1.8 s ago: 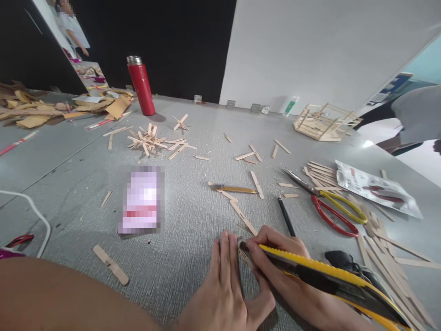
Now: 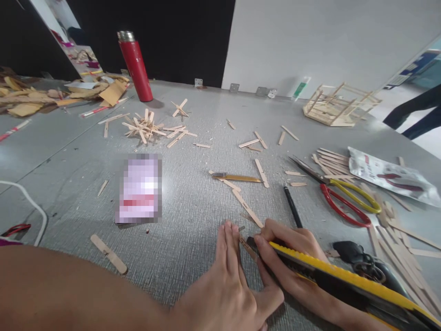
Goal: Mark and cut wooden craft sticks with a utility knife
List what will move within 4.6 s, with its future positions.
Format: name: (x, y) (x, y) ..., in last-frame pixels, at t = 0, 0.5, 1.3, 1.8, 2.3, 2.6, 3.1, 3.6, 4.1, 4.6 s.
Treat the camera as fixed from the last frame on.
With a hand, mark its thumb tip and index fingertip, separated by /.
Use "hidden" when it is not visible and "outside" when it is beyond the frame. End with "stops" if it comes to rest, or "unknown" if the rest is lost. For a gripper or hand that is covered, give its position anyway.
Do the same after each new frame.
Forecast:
yellow and black utility knife: (334, 279) (336, 280) (332, 269) (332, 279) (342, 278) (336, 273) (329, 270) (339, 282) (336, 272) (331, 267)

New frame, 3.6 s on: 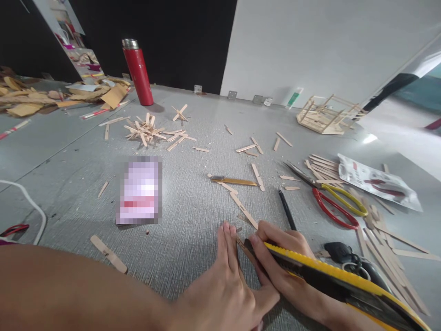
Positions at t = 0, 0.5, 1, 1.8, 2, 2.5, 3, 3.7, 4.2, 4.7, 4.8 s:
yellow and black utility knife: (327, 278) (325, 268) (320, 264) (320, 263) (321, 266) (323, 272) (328, 268) (321, 267) (324, 274) (328, 271) (322, 267)
left hand: (258, 311)/(259, 270) (263, 309)/(260, 266) (264, 309)/(261, 264) (264, 311)/(262, 263) (264, 312)/(259, 266) (259, 315)/(262, 269) (263, 310)/(260, 263) (264, 316)/(265, 263) (261, 312)/(265, 266) (261, 310)/(258, 266) (261, 310)/(258, 266)
right hand: (250, 232)/(267, 261) (250, 229)/(264, 256) (248, 230)/(262, 255) (246, 228)/(261, 254) (247, 230)/(262, 256) (248, 231)/(267, 259) (251, 229)/(267, 256) (247, 229)/(263, 256) (247, 231)/(266, 258) (251, 230)/(268, 258) (248, 228)/(262, 255)

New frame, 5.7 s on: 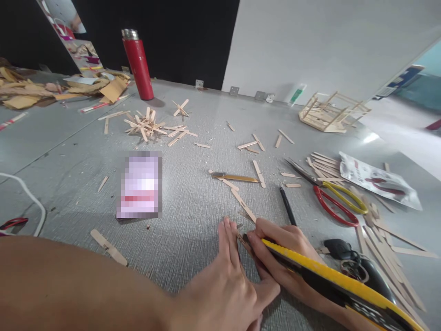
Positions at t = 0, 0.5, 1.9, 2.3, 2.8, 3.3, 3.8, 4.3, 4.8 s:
yellow and black utility knife: (324, 279) (329, 267) (333, 270) (327, 270) (328, 280) (327, 268) (326, 268) (324, 268) (328, 280)
right hand: (248, 234)/(269, 254) (251, 226)/(263, 250) (251, 229)/(268, 254) (247, 228)/(258, 249) (247, 232)/(268, 254) (247, 227)/(258, 249) (246, 227)/(257, 250) (246, 228)/(257, 251) (246, 232)/(265, 253)

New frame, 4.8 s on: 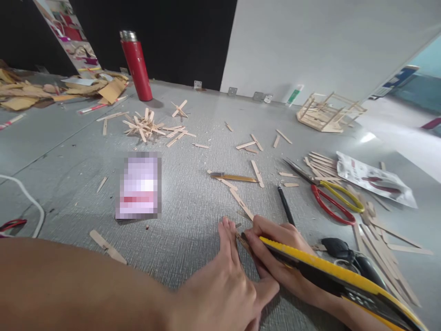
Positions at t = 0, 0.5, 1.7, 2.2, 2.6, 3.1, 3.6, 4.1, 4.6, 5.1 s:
yellow and black utility knife: (324, 277) (332, 270) (364, 272) (355, 275) (352, 271) (347, 266) (354, 265) (335, 267) stops
marked wooden craft stick: (245, 246) (245, 245) (287, 202) hidden hidden (254, 259) (252, 253) (254, 240) stops
left hand: (257, 304)/(258, 260) (258, 300)/(257, 260) (256, 201)/(260, 208) unknown
right hand: (244, 231)/(263, 251) (247, 230)/(265, 253) (296, 210)/(295, 232) (286, 217)/(284, 234) unknown

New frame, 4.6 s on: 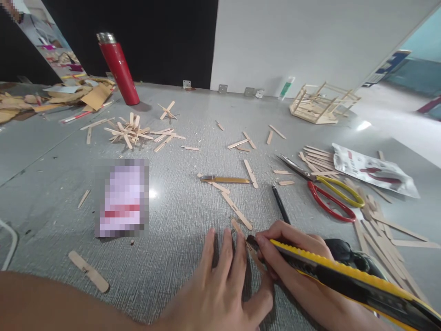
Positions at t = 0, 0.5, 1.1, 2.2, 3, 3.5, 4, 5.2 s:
yellow and black utility knife: (334, 276) (337, 275) (338, 276) (346, 283) (340, 281) (340, 295) (329, 289) (307, 206)
marked wooden craft stick: (249, 246) (250, 249) (250, 250) (250, 249) (250, 249) (250, 251) hidden (309, 176)
left hand: (260, 308)/(265, 265) (261, 298)/(263, 263) (266, 311)/(266, 268) (259, 315)/(264, 269) (260, 310)/(265, 268) (258, 313)/(267, 266) (229, 265)/(236, 259) (289, 183)/(288, 193)
right hand: (257, 237)/(264, 257) (256, 235)/(262, 253) (258, 234)/(265, 258) (262, 238)/(280, 268) (254, 236)/(273, 265) (258, 239)/(281, 268) (275, 227)/(270, 224) (321, 196)/(323, 192)

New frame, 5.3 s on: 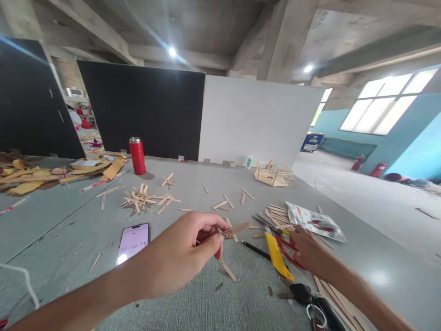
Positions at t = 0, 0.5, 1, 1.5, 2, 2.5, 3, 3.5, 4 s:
yellow and black utility knife: (277, 256) (279, 257) (284, 262) (293, 272) (294, 276) (298, 290) (301, 309) (291, 310) (293, 309)
marked wooden craft stick: (235, 229) (243, 235) (233, 289) (221, 296) (224, 300) (228, 299) (238, 306) (245, 299) (245, 301)
plain wooden craft stick: (227, 269) (227, 269) (227, 269) (227, 269) (227, 269) (227, 269) (227, 269) (221, 261) (220, 260)
left hand: (226, 234)/(232, 235) (231, 242)/(236, 244) (233, 309)/(227, 304) (210, 329)/(223, 301) outside outside outside/(255, 318) (236, 325)/(251, 302) (234, 322)/(246, 302)
right hand: (283, 246)/(284, 242) (284, 248)/(265, 243) unknown

